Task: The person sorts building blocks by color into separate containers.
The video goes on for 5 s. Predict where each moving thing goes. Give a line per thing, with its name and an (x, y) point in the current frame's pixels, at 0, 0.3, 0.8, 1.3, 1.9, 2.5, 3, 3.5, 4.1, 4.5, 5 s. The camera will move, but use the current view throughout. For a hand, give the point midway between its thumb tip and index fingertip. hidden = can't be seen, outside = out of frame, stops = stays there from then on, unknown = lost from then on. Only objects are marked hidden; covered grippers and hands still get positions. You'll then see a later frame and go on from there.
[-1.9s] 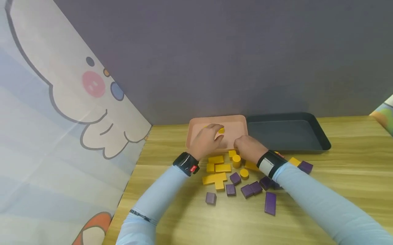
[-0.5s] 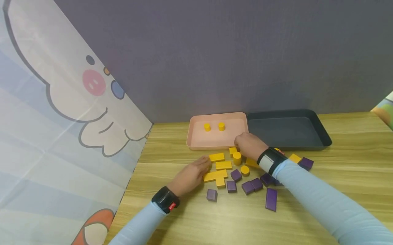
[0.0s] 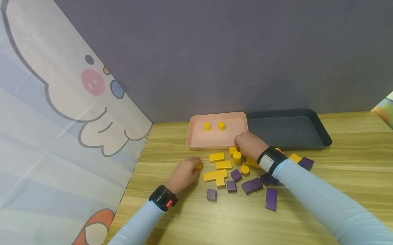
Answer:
yellow cube block: (199, 166) (197, 167) (196, 149) (197, 134) stops
left hand: (200, 171) (199, 172) (198, 151) (199, 134) (202, 134) (203, 136) (203, 135) (201, 127) (208, 155) (214, 175) (217, 182)

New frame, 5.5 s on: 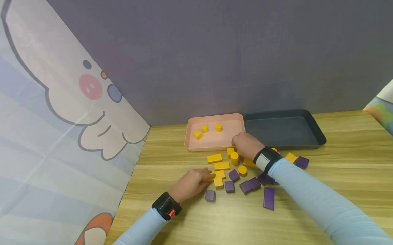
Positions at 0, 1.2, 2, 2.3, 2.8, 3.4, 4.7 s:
long yellow bar block: (214, 176) (208, 147) (215, 129) (224, 131) (229, 135) stops
left hand: (213, 183) (206, 153) (214, 133) (223, 135) (228, 138) (225, 138) (224, 147)

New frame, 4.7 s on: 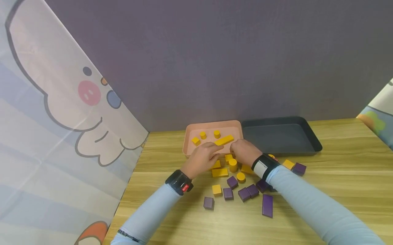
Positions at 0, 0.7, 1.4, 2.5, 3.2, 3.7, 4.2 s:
yellow rectangular block: (216, 164) (216, 164) (215, 165) (210, 169) (206, 142) (207, 137) (206, 141)
left hand: (223, 153) (218, 165) (218, 169) (212, 174) (212, 144) (211, 137) (209, 141)

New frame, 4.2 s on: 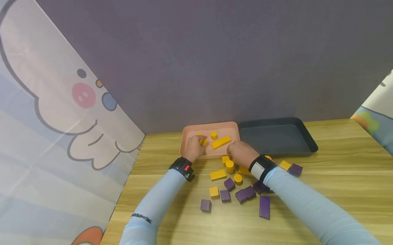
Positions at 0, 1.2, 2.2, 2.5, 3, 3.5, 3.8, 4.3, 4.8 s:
yellow rectangular block: (218, 175) (218, 175) (218, 175) (218, 175) (220, 176) (220, 176) (218, 174) (213, 158) (208, 144)
left hand: (206, 143) (204, 144) (221, 169) (222, 176) (223, 181) (221, 181) (218, 180) (214, 163) (209, 147)

